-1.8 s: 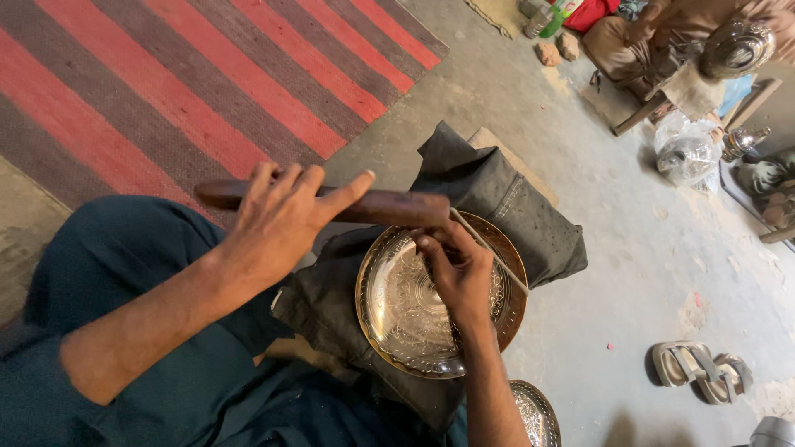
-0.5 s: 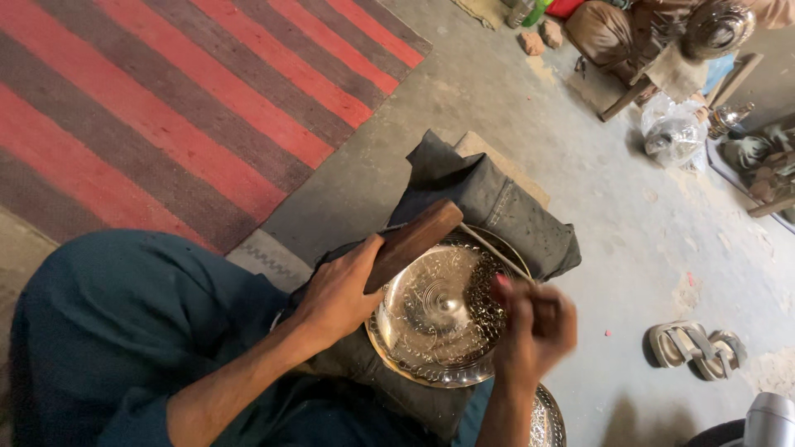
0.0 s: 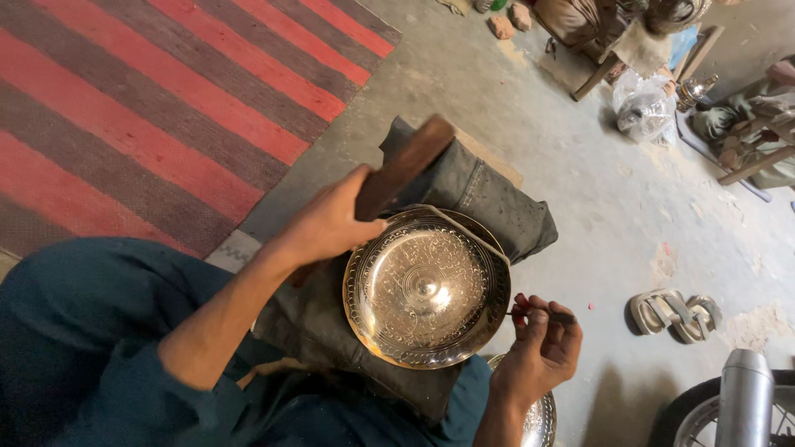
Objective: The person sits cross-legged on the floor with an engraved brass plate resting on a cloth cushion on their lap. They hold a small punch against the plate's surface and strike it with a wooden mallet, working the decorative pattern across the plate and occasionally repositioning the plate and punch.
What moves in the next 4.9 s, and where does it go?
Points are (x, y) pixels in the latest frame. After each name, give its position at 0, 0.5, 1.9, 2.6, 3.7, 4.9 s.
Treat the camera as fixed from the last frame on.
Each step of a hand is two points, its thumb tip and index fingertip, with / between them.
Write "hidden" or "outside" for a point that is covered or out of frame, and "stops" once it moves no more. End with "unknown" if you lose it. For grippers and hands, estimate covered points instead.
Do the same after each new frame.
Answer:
wooden mallet: (376, 195) (392, 191) (304, 242) (320, 195) (339, 195) (323, 189)
small metal punch: (542, 315) (512, 332) (419, 229) stops
left hand: (383, 223)/(373, 172) (390, 221)/(401, 190) (291, 275)/(312, 205) (314, 198)/(366, 168) (317, 210)/(369, 162) (311, 191)/(362, 168)
right hand: (542, 314)/(553, 308) (509, 326)/(522, 324) (418, 236)/(424, 217) (412, 239)/(415, 223) (415, 235)/(427, 223) (414, 232)/(422, 219)

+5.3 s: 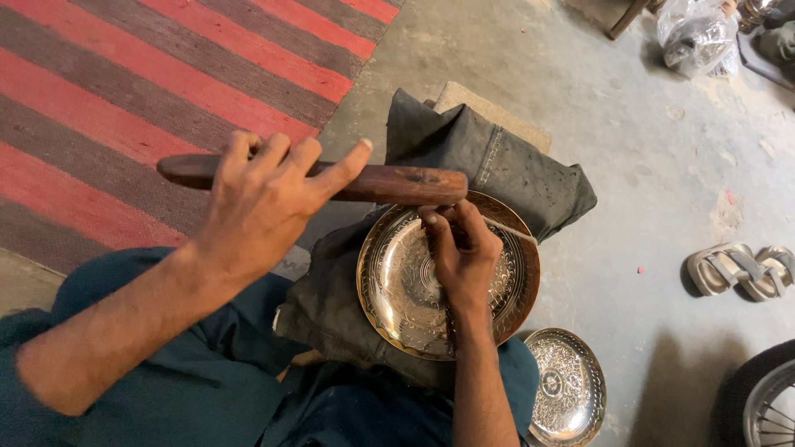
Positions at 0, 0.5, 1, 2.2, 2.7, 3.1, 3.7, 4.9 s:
wooden mallet: (316, 179) (346, 169) (318, 183) (296, 415) stops
left hand: (317, 181)/(366, 148) (322, 177)/(369, 143) (325, 187)/(365, 132) (364, 301)/(348, 294) (373, 219)/(378, 205) (398, 177)/(398, 175) (381, 186)/(379, 188) (366, 258)/(364, 237)
right hand: (433, 214)/(437, 202) (433, 214)/(439, 194) (432, 217)/(439, 193) (541, 236)/(528, 236) (547, 256)/(522, 252) (548, 255)/(521, 251) (547, 256)/(518, 246) (556, 234)/(537, 244)

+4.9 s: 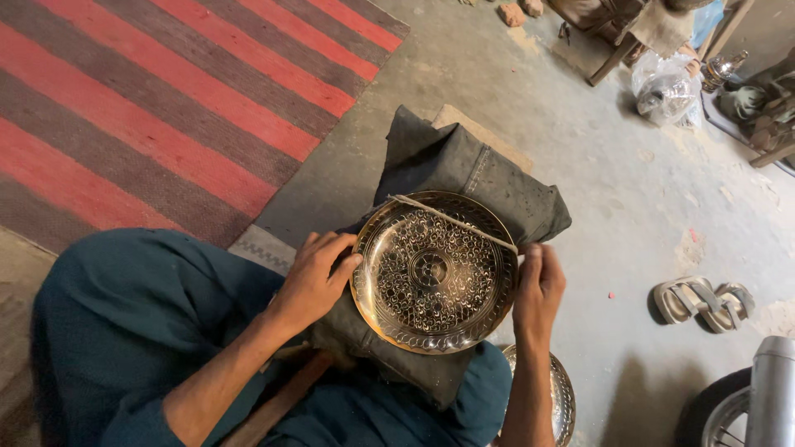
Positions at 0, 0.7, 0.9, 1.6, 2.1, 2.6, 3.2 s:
wooden mallet: (281, 400) (275, 407) (212, 405) (289, 292) (292, 263) (285, 266) (290, 258)
small metal punch: hidden (429, 234) (412, 230) (405, 223) stops
left hand: (359, 258)/(358, 239) (272, 434)/(265, 395) (227, 425)/(221, 387) (299, 318)/(286, 272) (301, 276)/(307, 214) (292, 256)/(323, 209) (293, 253)/(321, 208)
right hand: (536, 248)/(518, 257) (426, 242)/(427, 219) (408, 246)/(405, 228) (400, 236)/(400, 212) stops

